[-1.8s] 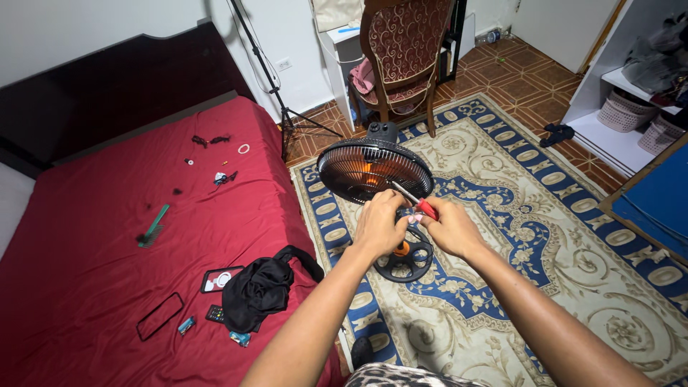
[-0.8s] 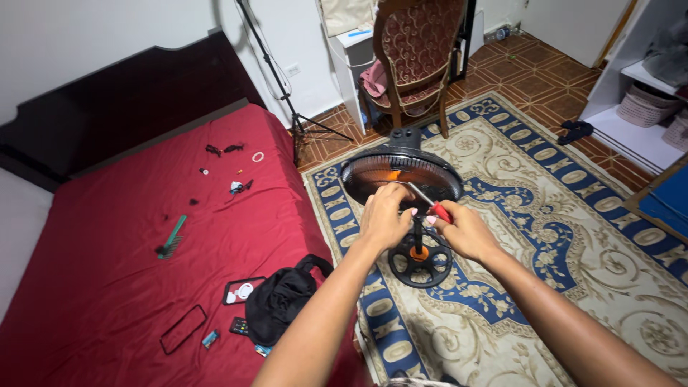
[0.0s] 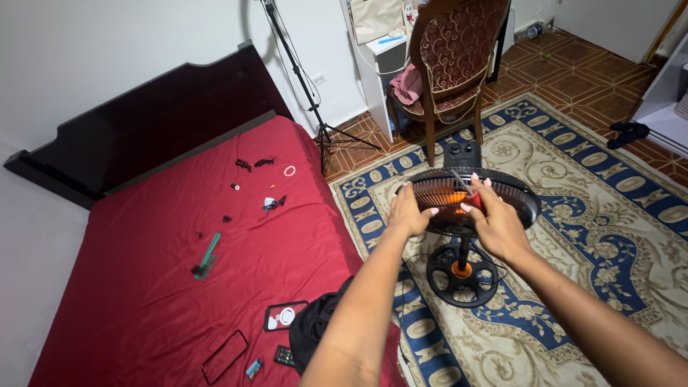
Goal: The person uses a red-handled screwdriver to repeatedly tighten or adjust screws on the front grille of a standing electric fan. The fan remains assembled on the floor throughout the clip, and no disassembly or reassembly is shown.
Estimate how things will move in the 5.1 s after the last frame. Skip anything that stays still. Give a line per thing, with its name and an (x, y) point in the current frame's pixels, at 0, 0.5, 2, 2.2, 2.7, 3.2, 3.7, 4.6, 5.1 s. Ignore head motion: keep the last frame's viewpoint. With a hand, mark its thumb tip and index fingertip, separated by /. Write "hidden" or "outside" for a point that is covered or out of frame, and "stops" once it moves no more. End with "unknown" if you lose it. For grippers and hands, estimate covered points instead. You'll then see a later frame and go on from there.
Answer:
red-handled screwdriver: (475, 198) (486, 206) (526, 204) (524, 220) (530, 217) (526, 213) (513, 210) (490, 197) (487, 194)
left hand: (436, 212)/(406, 182) (450, 220)/(431, 195) (418, 206)/(416, 171) (414, 200)/(399, 175) (448, 205)/(426, 181) (469, 226)/(457, 183) (469, 205)/(468, 169) (471, 192)/(475, 158) (470, 191)/(473, 158)
right hand: (465, 207)/(472, 182) (481, 216)/(482, 191) (517, 212)/(522, 204) (515, 227)/(521, 225) (522, 222)/(530, 212) (517, 220)/(527, 209) (506, 219)/(523, 217) (491, 211)/(497, 203) (489, 208)/(494, 198)

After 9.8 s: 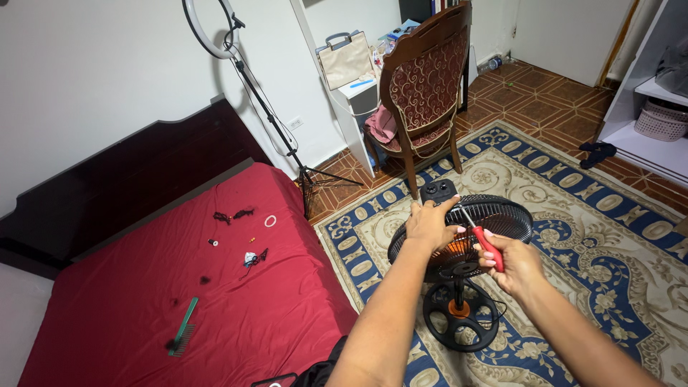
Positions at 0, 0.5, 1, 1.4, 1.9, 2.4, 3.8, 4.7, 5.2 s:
right hand: (489, 233)/(482, 234) (487, 243)/(496, 237) (488, 237)/(483, 237) (481, 232)/(476, 237) (483, 238)/(487, 236) (488, 236)/(479, 236) (475, 247)/(481, 243) (475, 246)/(477, 244) (483, 247)/(487, 246)

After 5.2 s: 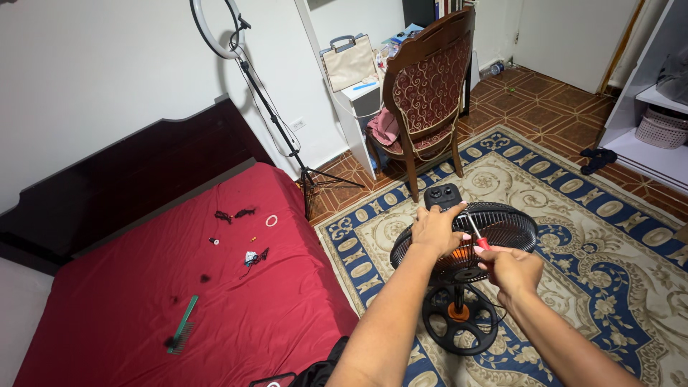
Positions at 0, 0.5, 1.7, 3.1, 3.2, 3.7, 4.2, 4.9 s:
left hand: (468, 240)/(465, 205) (466, 240)/(463, 205) (464, 244)/(461, 211) (464, 245)/(464, 213) (465, 247)/(463, 214) (461, 245)/(463, 214) (467, 245)/(465, 216) (454, 217)/(453, 214)
right hand: (481, 252)/(485, 250) (489, 248)/(482, 253) (480, 246)/(474, 253) (484, 262)/(489, 259) (483, 260)/(489, 255) (485, 247)/(472, 255) (480, 259)/(485, 257) (476, 250)/(469, 253)

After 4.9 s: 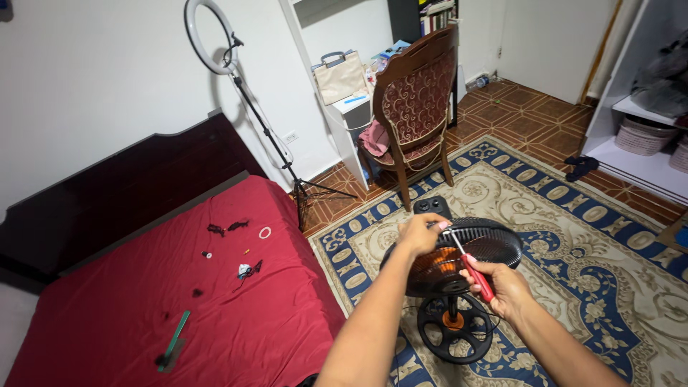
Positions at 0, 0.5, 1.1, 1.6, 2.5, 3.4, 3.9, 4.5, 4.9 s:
red-handled screwdriver: (468, 260) (466, 263) (469, 269) (465, 264) (468, 266) (472, 269) stops
left hand: (447, 225)/(446, 222) (451, 229)/(444, 234) (454, 228)/(446, 233) (455, 229)/(449, 234) (454, 215)/(457, 227) (450, 215)/(455, 233) (453, 217)/(457, 234) stops
right hand: (470, 257)/(463, 260) (460, 272)/(468, 269) (470, 266)/(467, 272) (460, 274)/(464, 273) (462, 263)/(462, 268) (477, 263)/(461, 273) (468, 272)/(473, 277) (476, 267)/(461, 278) (471, 278)/(475, 281)

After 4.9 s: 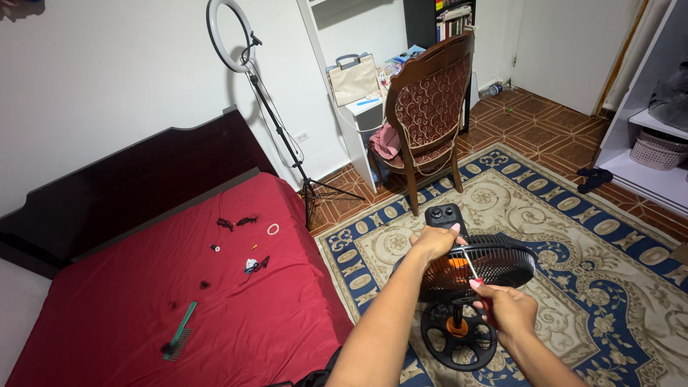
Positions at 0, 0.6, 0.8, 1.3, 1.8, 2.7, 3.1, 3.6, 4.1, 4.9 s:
red-handled screwdriver: (476, 281) (475, 280) (475, 279) (478, 280) (477, 279) (479, 281) (489, 304) (570, 315) (527, 328) (517, 330)
black standing fan with orange blades: (461, 283) (461, 281) (462, 281) (462, 281) (460, 280) (462, 282) (467, 293) (477, 309) stops
left hand: (459, 225)/(464, 245) (453, 221)/(463, 244) (455, 222)/(464, 243) (455, 221)/(465, 244) (453, 219)/(462, 241) (461, 249)/(459, 237) (474, 283)/(473, 265) (489, 337)/(474, 281) (485, 335)/(481, 291) (483, 338)/(482, 302)
right hand: (475, 286)/(479, 289) (478, 274)/(466, 282) (477, 273)/(472, 281) (478, 282)/(479, 282) (481, 277)/(476, 274) (486, 280)/(473, 283) (496, 307)/(483, 303) (532, 316)/(546, 325) (504, 332)/(507, 306) (511, 333)/(503, 305)

